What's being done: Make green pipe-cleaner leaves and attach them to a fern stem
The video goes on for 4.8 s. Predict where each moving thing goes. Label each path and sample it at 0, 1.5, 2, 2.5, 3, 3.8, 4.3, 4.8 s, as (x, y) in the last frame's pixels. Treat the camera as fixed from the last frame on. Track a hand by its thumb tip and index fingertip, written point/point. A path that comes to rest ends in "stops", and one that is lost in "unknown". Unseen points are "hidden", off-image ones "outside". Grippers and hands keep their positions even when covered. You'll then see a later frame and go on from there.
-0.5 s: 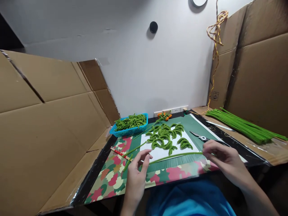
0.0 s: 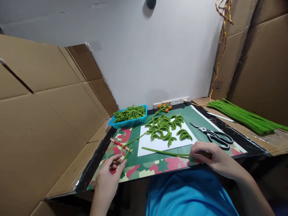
short green pipe cleaner piece: (126, 155) (172, 150) (168, 157) (168, 159) (168, 160) (172, 155) (171, 156) (173, 155)
left hand: (126, 159)/(122, 157) (171, 155)/(165, 147) (175, 154)/(174, 158) (175, 155)/(176, 159) (176, 154)/(177, 156) stops
right hand: (193, 152)/(192, 158) (183, 154)/(179, 153) (182, 154)/(176, 153) (181, 156)/(175, 155) (179, 155)/(176, 155) (178, 157)/(174, 156) (177, 156)/(175, 157) (177, 154)/(175, 156)

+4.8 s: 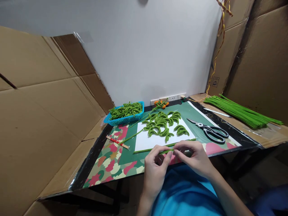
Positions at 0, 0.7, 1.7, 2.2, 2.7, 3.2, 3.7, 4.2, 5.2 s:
short green pipe cleaner piece: (170, 151) (172, 150) (174, 151) (176, 148) (175, 148) (174, 147) (174, 148) (177, 152) (179, 147)
left hand: (172, 151)/(173, 151) (170, 151)/(172, 156) (170, 153)/(173, 159) (170, 154)/(170, 156) (168, 152)/(169, 157) (167, 152)/(166, 154) (167, 151)/(166, 157) (167, 152)/(168, 159) (183, 157)/(176, 141)
right hand: (174, 150)/(173, 151) (176, 149)/(174, 151) (178, 147)/(179, 152) (183, 141)/(184, 146) (181, 141)/(182, 147) (181, 142)/(183, 148) (181, 143)/(182, 148) (177, 151)/(174, 148) (179, 143)/(174, 142)

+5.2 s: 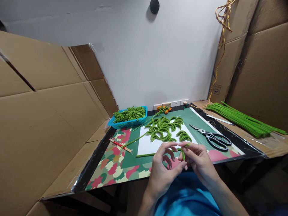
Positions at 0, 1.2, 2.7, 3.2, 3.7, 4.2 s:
short green pipe cleaner piece: (183, 151) (174, 150) (172, 151) (172, 152) (171, 147) (169, 147)
left hand: (187, 162)/(179, 145) (175, 150)/(175, 151) (172, 147)/(172, 152) (171, 147)/(171, 153) (171, 145)/(170, 149) (170, 145)/(169, 146)
right hand: (183, 148)/(177, 146) (177, 152)/(168, 145) (176, 154)/(169, 139) (176, 155)/(170, 145) (175, 150)/(169, 144) (171, 149)/(168, 151)

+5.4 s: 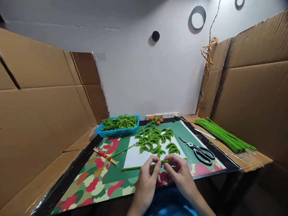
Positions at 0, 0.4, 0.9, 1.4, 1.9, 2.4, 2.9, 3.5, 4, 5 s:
short green pipe cleaner piece: (163, 161) (163, 162) (162, 163) (162, 162) (165, 163) (162, 164) (164, 164) (166, 164) (164, 165) (164, 168)
left hand: (162, 161)/(162, 166) (164, 162)/(161, 165) (163, 163)/(162, 163) (164, 162)/(162, 164) (165, 163)/(163, 165) (161, 161)/(158, 167) (163, 162)/(160, 166) (168, 164)/(165, 166) (164, 164)/(163, 168) (168, 166)/(166, 170)
right hand: (163, 162)/(163, 164) (165, 161)/(162, 162) (165, 162)/(162, 164) (164, 162)/(162, 165) (165, 162)/(165, 169) (165, 169)/(161, 168) (168, 166)/(163, 166) (168, 162)/(170, 170) (174, 168)/(166, 165) (175, 171)/(168, 168)

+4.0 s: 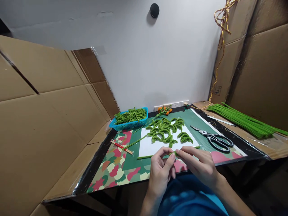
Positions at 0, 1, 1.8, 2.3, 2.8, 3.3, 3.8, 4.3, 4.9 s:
short green pipe cleaner piece: (175, 153) (175, 155) (180, 159) (178, 162) (182, 160) (184, 162) (184, 160) (184, 157) (183, 155)
left hand: (176, 152)/(175, 155) (179, 154)/(178, 157) (174, 159)/(181, 162) (182, 160)/(182, 164) (174, 162)/(183, 165) (174, 163)/(186, 164) (185, 161)/(186, 161) (183, 158)/(185, 164) (182, 158)/(183, 161)
right hand: (186, 155)/(177, 153) (187, 159)/(180, 156) (179, 154)/(184, 162) (187, 166)/(182, 165) (180, 153)/(186, 166) (182, 155)/(190, 165) (188, 156)/(194, 167) (187, 158)/(187, 162) (186, 156)/(186, 162)

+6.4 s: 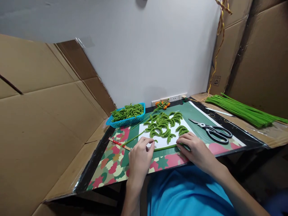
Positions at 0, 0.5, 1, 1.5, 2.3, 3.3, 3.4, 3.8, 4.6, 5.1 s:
long green pipe cleaner: (166, 148) (166, 150) (168, 147) (178, 130) (183, 129) (192, 124) (192, 124) (202, 130) (201, 134) (196, 140)
left hand: (152, 143)/(155, 144) (155, 144)/(155, 142) (158, 152)/(161, 154) (165, 151)/(165, 161) (191, 154)/(191, 164) (196, 169)/(197, 176) (195, 169)/(196, 176) (188, 168)/(191, 179) (175, 159)/(180, 171) (172, 154)/(176, 165)
right hand: (178, 144)/(175, 146) (176, 149)/(174, 151) (179, 144)/(181, 149) (189, 135)/(185, 133) (187, 139)/(175, 149) (191, 138)/(182, 147) (190, 138)/(182, 147) (212, 134)/(186, 134) (209, 132)/(201, 132) (207, 132)/(201, 129)

